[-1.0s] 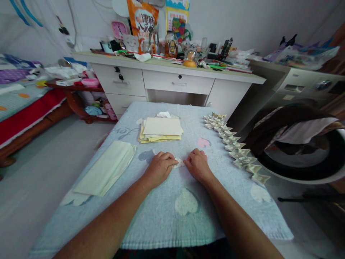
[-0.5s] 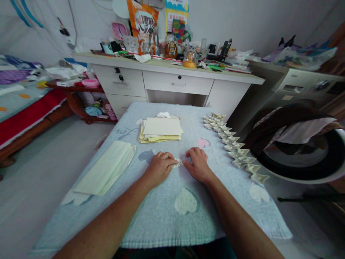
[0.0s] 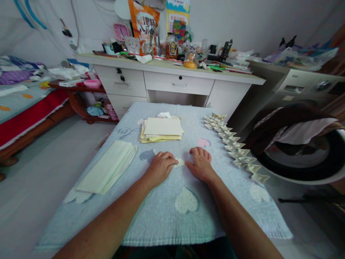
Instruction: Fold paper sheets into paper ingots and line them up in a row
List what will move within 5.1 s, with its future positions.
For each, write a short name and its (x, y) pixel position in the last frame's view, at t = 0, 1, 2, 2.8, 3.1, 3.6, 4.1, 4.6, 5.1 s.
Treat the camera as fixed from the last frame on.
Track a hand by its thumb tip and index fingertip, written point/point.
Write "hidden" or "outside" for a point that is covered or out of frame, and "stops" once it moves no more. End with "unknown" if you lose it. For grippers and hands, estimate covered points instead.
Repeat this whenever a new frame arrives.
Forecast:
left hand: (173, 165)/(179, 164) (169, 163)/(169, 166) (168, 162)/(168, 164) (173, 165)/(178, 161) (173, 165)/(178, 160) (168, 165)/(178, 161) (168, 165)/(178, 161) (175, 169)/(179, 161) (173, 159)/(175, 155)
right hand: (188, 161)/(190, 153) (178, 163)/(181, 150) (178, 163)/(181, 151) (176, 163)/(182, 150) (179, 163)/(183, 149) (189, 161)/(191, 146) (180, 167)/(181, 160) (181, 166)/(181, 160) (181, 159)/(186, 152)

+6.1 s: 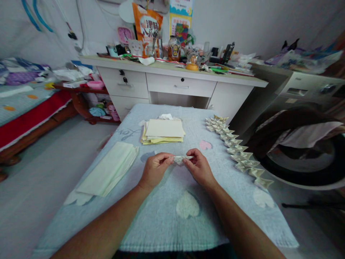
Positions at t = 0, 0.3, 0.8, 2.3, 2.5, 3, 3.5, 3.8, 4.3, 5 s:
left hand: (173, 159)/(175, 158) (169, 156)/(171, 154) (174, 164)/(178, 163) (177, 165)/(176, 156) (177, 163)/(177, 156) (174, 160)/(176, 157) (178, 163)/(173, 151) (181, 165)/(181, 164) (181, 169)/(179, 173) (181, 169)/(174, 173)
right hand: (184, 160)/(188, 157) (187, 156)/(191, 160) (183, 158)/(183, 161) (181, 164)/(185, 160) (182, 164)/(181, 159) (185, 168)/(178, 162) (180, 163)/(183, 167) (181, 161)/(185, 165) stops

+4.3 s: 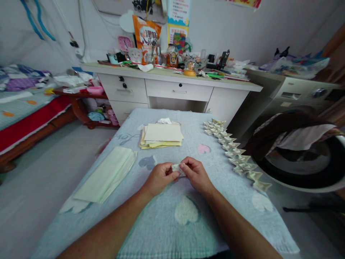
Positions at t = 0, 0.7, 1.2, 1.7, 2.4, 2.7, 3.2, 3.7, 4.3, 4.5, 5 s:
left hand: (180, 173)/(177, 177) (179, 173)/(173, 177) (179, 176)/(171, 178) (180, 173)/(172, 177) (180, 173)/(179, 176) (179, 172)/(176, 176) (178, 172)/(173, 176) (176, 172)/(172, 175) (176, 170)/(170, 174) (176, 169)/(171, 173) (176, 170)/(173, 173)
right hand: (181, 165)/(182, 169) (180, 165)/(182, 170) (179, 167)/(181, 170) (181, 163)/(182, 169) (179, 169)/(181, 174) (179, 167)/(181, 175) (177, 169)/(179, 175) (177, 168)/(180, 175) (178, 168)/(180, 172) (176, 170)/(178, 171) (179, 166)/(181, 171)

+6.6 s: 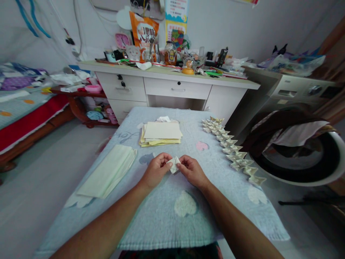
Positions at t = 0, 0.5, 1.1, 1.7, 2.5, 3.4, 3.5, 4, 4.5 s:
left hand: (174, 164)/(173, 162) (173, 165)/(175, 161) (172, 171)/(177, 164) (173, 171)/(177, 167) (173, 167)/(175, 167) (171, 164)/(171, 167) (171, 164)/(170, 167) (169, 163)/(169, 165) (173, 166)/(176, 162)
right hand: (177, 164)/(178, 167) (182, 170)/(179, 163) (184, 170)/(179, 163) (183, 172)/(179, 166) (181, 167)/(179, 167) (181, 164)/(182, 166) stops

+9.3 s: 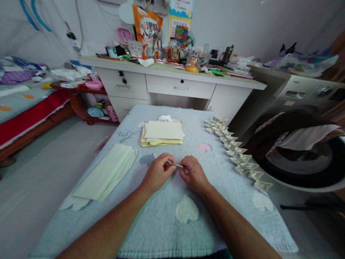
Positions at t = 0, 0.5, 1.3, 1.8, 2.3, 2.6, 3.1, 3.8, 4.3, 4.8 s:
small folded cream paper: (177, 165) (176, 173) (175, 171) (175, 168) (175, 168) (175, 168) (175, 168) (176, 169) (178, 167) (180, 165)
left hand: (174, 167)/(175, 164) (171, 173)/(176, 174) (173, 173)/(173, 175) (173, 170)/(169, 172) (171, 168)/(168, 171) (172, 168)/(168, 169) (172, 169)/(171, 168) (174, 169)/(175, 167) (176, 168)/(175, 170) (177, 171)/(174, 170)

